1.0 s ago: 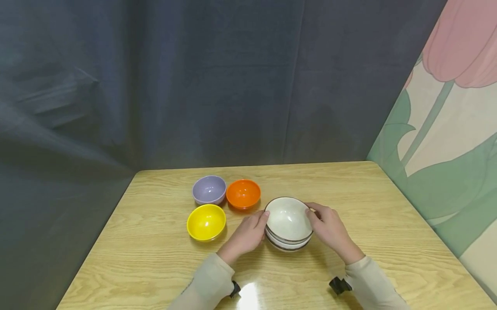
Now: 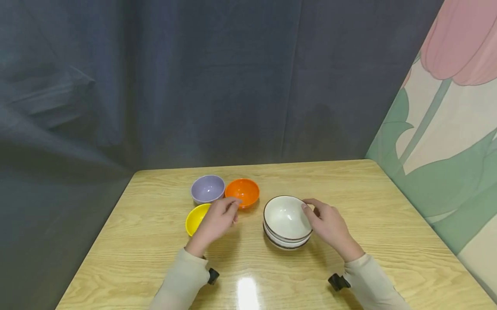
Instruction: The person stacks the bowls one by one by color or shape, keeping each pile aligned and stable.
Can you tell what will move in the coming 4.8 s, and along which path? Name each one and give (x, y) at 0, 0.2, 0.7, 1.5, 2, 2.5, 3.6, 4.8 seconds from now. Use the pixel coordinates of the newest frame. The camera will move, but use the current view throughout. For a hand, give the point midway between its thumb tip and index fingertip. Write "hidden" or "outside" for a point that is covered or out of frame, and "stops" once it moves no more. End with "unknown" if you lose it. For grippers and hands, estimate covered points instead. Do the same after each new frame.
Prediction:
purple bowl: (208, 189) (208, 189) (208, 189) (208, 189) (207, 191) (199, 187) (195, 195) (204, 217)
left hand: (246, 204) (220, 192) (192, 190) (198, 192) (197, 193) (192, 191) (188, 199) (195, 217)
right hand: (308, 203) (309, 200) (302, 202) (241, 232) (237, 237) (239, 239) (240, 238) (239, 232)

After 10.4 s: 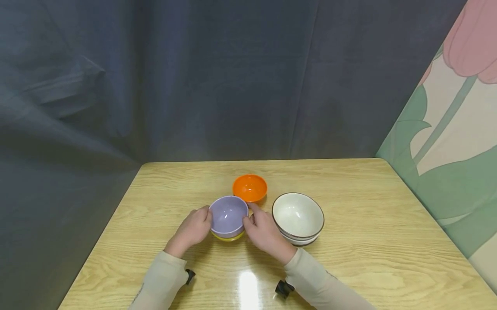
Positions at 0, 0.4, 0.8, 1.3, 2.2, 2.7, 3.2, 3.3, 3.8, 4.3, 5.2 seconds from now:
left hand: (219, 211) (218, 211) (218, 212) (219, 211) (219, 212) (218, 216) (218, 217) (217, 217) (227, 188) (243, 186) (233, 187)

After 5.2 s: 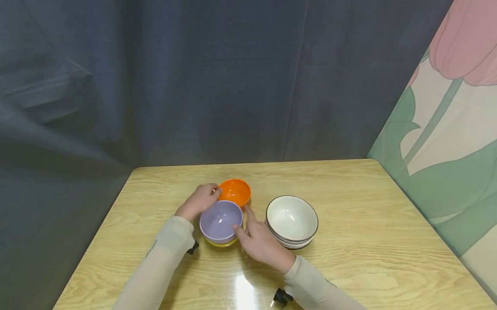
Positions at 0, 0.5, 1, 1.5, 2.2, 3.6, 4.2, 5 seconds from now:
orange bowl: (235, 193) (223, 191) (219, 191) (214, 194) (204, 192) (206, 195) (217, 206) (222, 214)
left hand: (227, 190) (214, 194) (209, 191) (205, 193) (194, 189) (196, 192) (205, 201) (210, 207)

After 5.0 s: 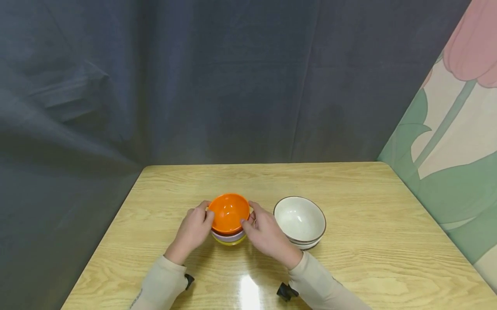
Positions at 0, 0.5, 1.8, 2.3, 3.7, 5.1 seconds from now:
left hand: (218, 206) (218, 209) (230, 225) (228, 226) (220, 204) (221, 206)

